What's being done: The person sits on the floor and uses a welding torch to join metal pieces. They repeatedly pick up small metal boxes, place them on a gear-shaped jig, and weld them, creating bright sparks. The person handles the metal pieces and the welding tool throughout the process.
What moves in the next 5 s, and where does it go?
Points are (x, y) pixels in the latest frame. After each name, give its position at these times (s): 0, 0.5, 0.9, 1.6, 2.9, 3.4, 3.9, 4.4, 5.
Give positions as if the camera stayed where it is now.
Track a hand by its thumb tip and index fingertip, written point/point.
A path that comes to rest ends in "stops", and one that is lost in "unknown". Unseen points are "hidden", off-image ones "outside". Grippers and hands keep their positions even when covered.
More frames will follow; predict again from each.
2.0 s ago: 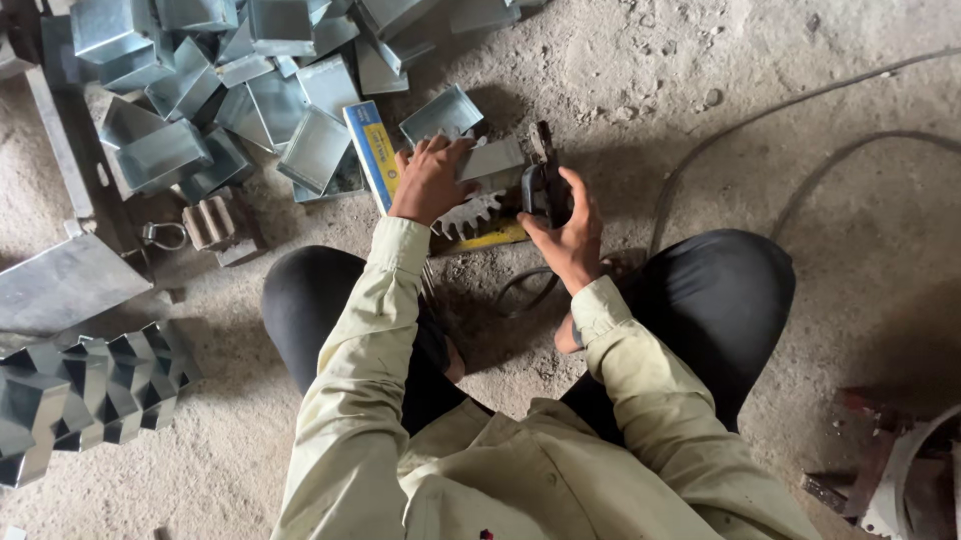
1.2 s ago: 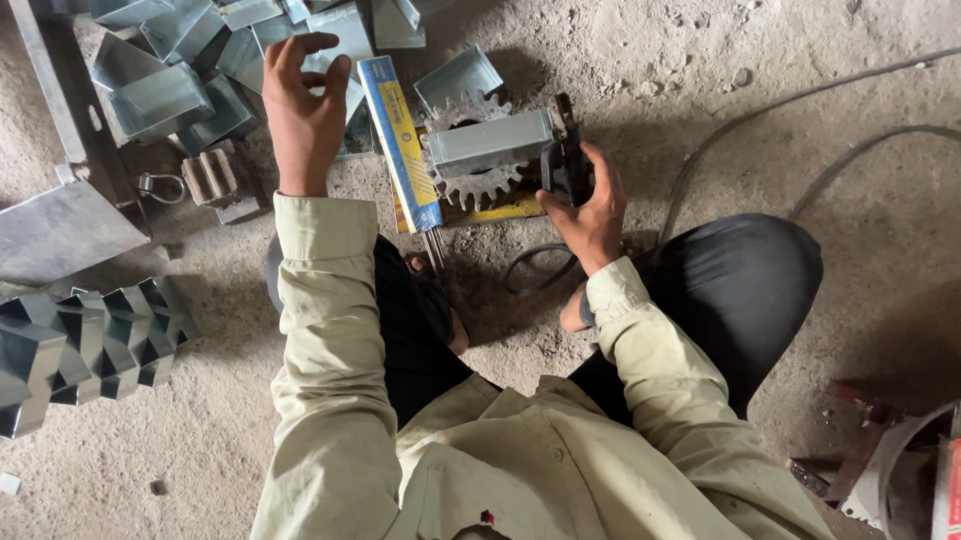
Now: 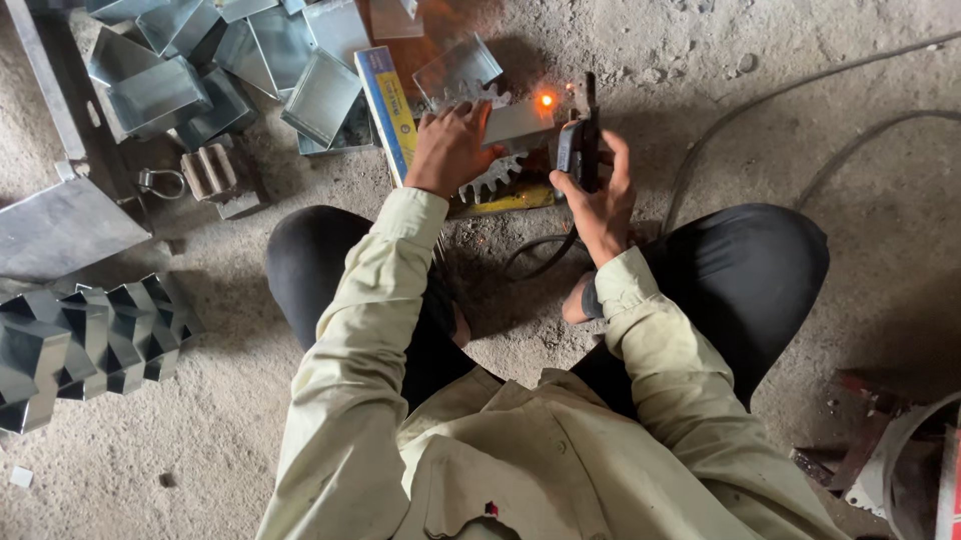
black welding electrode holder: (580, 138) (572, 143) (568, 151) (617, 133) (631, 115) (656, 104) (614, 119) (642, 110) (626, 114)
open galvanized metal box: (503, 123) (469, 101) (470, 105) (461, 6) stops
thin welding rod: hidden hidden hidden hidden (451, 273) (446, 280) (540, 212) (459, 59) (465, 67)
left hand: (507, 146)/(488, 97) (475, 97)/(474, 102) (484, 106)/(481, 116) (470, 201)/(456, 196) (492, 333)/(489, 333) (424, 202)/(439, 216) (559, 172)/(573, 150) (499, 60)/(507, 44) (493, 67)/(514, 50)
right hand: (556, 174)/(602, 134) (552, 180)/(597, 139) (556, 189)/(593, 150) (593, 153)/(633, 123) (598, 141)/(642, 112) (641, 120)/(623, 118) (596, 143)/(633, 113) (601, 145)/(614, 115) (584, 148)/(597, 121)

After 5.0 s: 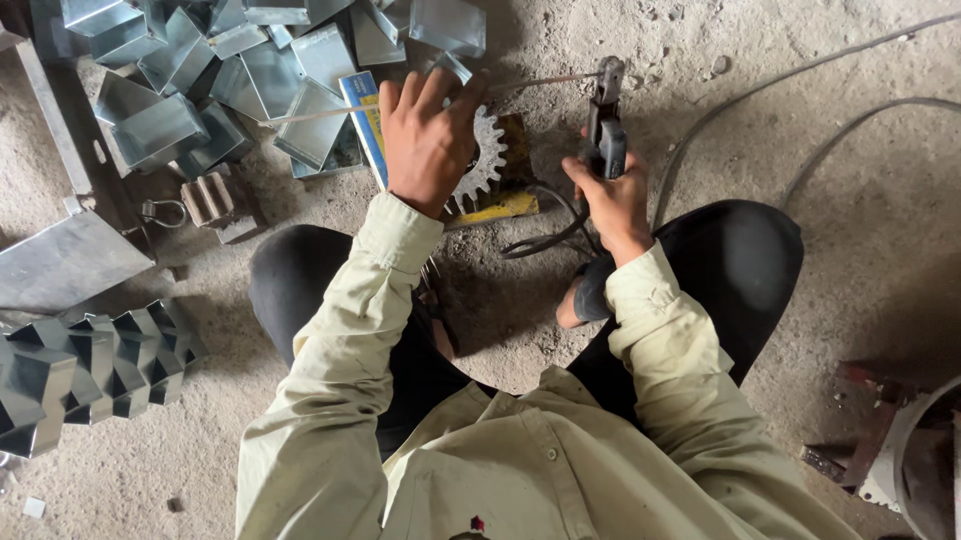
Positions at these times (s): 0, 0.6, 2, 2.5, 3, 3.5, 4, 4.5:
black welding electrode holder: (605, 127) (605, 132) (702, 185) (709, 202) (695, 194) (713, 228) (697, 188) (686, 178)
open galvanized metal box: (447, 24) (447, 24) (447, 24) (447, 24) (447, 24) (447, 24) (426, 10) hidden
shallow galvanized metal box: (451, 69) hidden (430, 129) (433, 139) hidden hidden hidden hidden
thin welding rod: (435, 96) (444, 86) (686, 50) (674, 82) (662, 81) (663, 100) (660, 75) (628, 54)
left hand: (464, 93)/(483, 75) (452, 80)/(462, 62) (448, 152)/(435, 148) (444, 166)/(443, 159) (374, 26)/(381, 28) (453, 107)/(449, 92) (429, 37)/(427, 30) outside
right hand: (565, 163)/(577, 136) (564, 165)/(581, 136) (707, 184)/(701, 179) (710, 196)/(704, 204) (689, 189)/(690, 199) (720, 228)/(703, 228) (698, 193)/(690, 193) (624, 223)/(684, 178)

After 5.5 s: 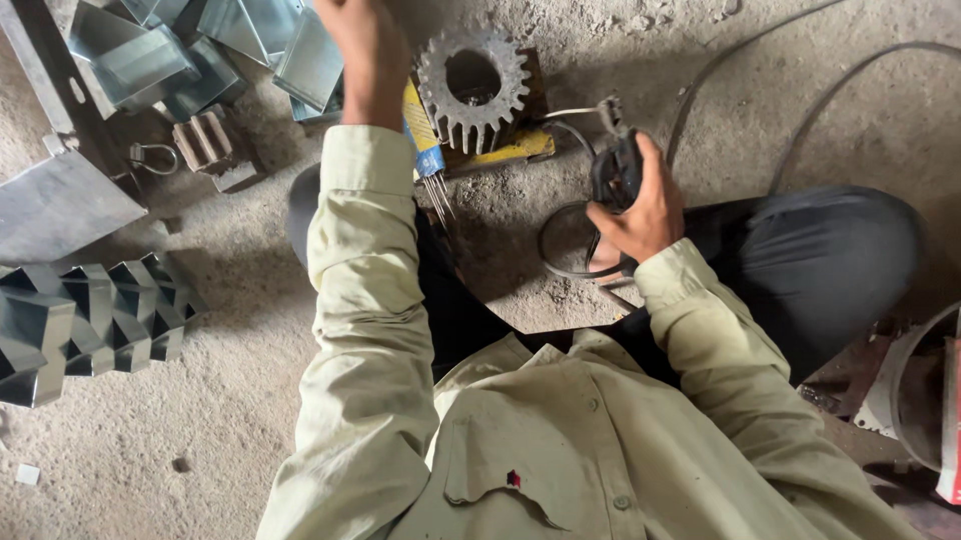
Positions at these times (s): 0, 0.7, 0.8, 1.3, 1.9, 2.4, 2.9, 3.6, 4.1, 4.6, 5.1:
black welding electrode holder: (617, 158) (612, 143) (611, 144) (665, 117) (752, 117) (736, 128) (739, 124) (794, 89) (775, 116) (748, 118) (796, 97)
galvanized sheet metal box: hidden (469, 35) (476, 38) (480, 60) (463, 39) (466, 36) (465, 36) (462, 36) (473, 40) stops
thin welding rod: (569, 112) (563, 98) (564, 100) (609, 86) (655, 8) (631, 23) (632, 23) (675, 11) (674, 10) (647, 22) (699, 21)
left hand: outside (465, 44)/(466, 36) (471, 47)/(469, 37) (472, 81)/(467, 27) (468, 75)/(468, 54) (469, 90)/(470, 75) (478, 97)/(472, 75) (466, 92)/(468, 81) (476, 70)/(467, 53) (430, 12)/(411, 2) (477, 60)/(468, 43)
right hand: (594, 202)/(643, 131) (594, 193)/(632, 113) (594, 193)/(631, 114) (626, 155)/(678, 102) (685, 159)/(790, 94) (680, 180)/(773, 101) (682, 178)/(777, 102) (751, 133)/(827, 78) (717, 161)/(821, 95) (692, 169)/(786, 97) (747, 149)/(831, 89)

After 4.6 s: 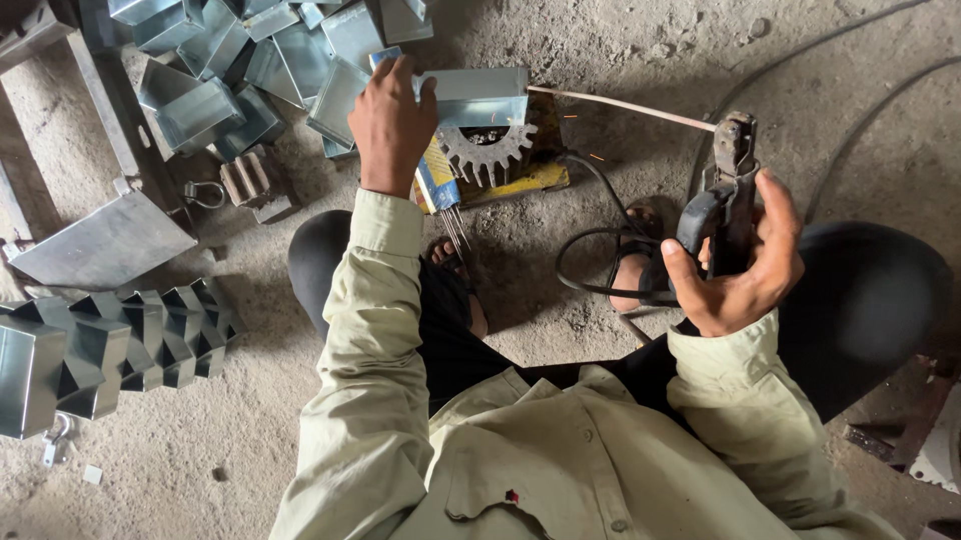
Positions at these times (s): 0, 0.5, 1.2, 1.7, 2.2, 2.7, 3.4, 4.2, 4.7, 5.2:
black welding electrode holder: (724, 198) (780, 173) (709, 213) (743, 196) (714, 222) (701, 222) (699, 221) (781, 187) (751, 186) (773, 177)
thin welding rod: (622, 105) (680, 97) (607, 114) (635, 103) (615, 113) (602, 119) (597, 118) (686, 92) (646, 99) (666, 97)
left hand: (429, 81)/(412, 73) (477, 119)/(468, 104) (392, 54)/(376, 46) (409, 64)/(402, 64) (418, 69)/(406, 60) (412, 64)/(398, 58) (416, 72)/(404, 66) (421, 72)/(410, 67) (424, 68)/(412, 61) (433, 79)/(418, 67)
right hand: (670, 245)/(762, 179) (730, 223)/(817, 166) (652, 260)/(741, 197) (698, 243)/(781, 182) (670, 260)/(760, 196) (645, 269)/(734, 197) (644, 264)/(729, 195) (733, 227)/(825, 176) (695, 241)/(787, 181) (735, 212)/(808, 166)

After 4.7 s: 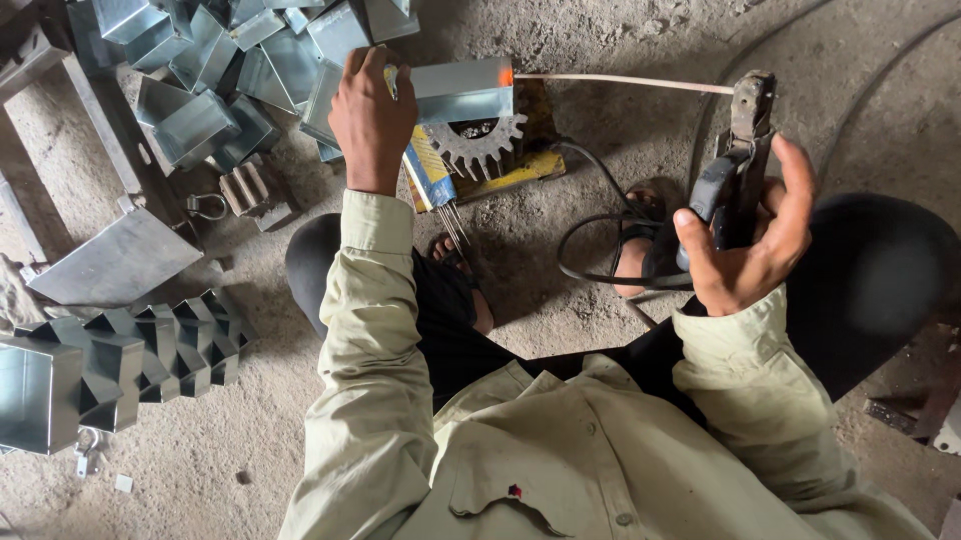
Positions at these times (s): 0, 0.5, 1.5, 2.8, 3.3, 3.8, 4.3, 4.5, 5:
black welding electrode holder: (739, 162) (763, 151) (659, 168) (664, 144) (625, 152) (632, 152) (736, 151) (754, 173) (740, 178)
thin welding rod: (625, 79) (647, 76) (586, 118) (597, 119) (574, 125) (587, 115) (636, 69) (632, 82) (618, 95)
left hand: (402, 67)/(390, 60) (413, 76)/(397, 66) (439, 85)/(428, 65) (437, 78)/(430, 67) (451, 78)/(440, 68) (451, 88)/(428, 57) (424, 76)/(418, 68) (425, 74)/(420, 71) (425, 79)/(406, 55)
right hand: (685, 222)/(776, 154) (726, 190)/(799, 136) (623, 206)/(679, 146) (631, 168)/(683, 118) (599, 191)/(639, 128) (604, 187)/(649, 125) (680, 199)/(773, 138) (695, 231)/(801, 159) (687, 239)/(782, 163)

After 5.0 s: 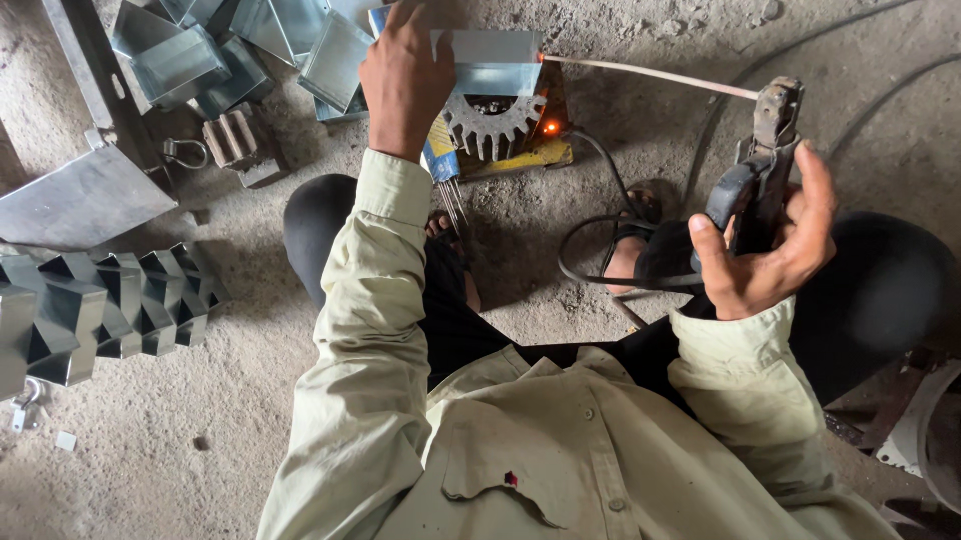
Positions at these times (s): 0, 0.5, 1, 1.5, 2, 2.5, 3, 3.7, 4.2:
black welding electrode holder: (761, 168) (765, 166) (766, 166) (769, 165) (766, 152) (828, 170) (844, 164) (767, 184) (702, 196)
galvanized sheet metal box: (488, 62) (488, 62) (488, 62) (488, 62) (488, 62) (476, 68) (488, 95) (488, 78) (497, 59)
thin welding rod: (650, 72) (654, 70) (667, 74) (666, 72) (663, 67) (770, 32) (742, 20) (691, 34) (627, 64)
left hand: (446, 36)/(430, 7) (448, 36)/(434, 5) (454, 26)/outside (450, 34)/(435, 6) (453, 38)/(428, 4) (458, 62)/(465, 43) (476, 67)/(484, 51) (472, 69)/(489, 63) (485, 54)/(480, 26)
right hand: (701, 225)/(805, 157) (704, 229)/(805, 161) (703, 224)/(807, 165) (707, 230)/(808, 160) (707, 219)/(809, 149) (762, 202)/(881, 168) (784, 207)/(899, 163) (698, 218)/(804, 156) (640, 228)/(738, 171)

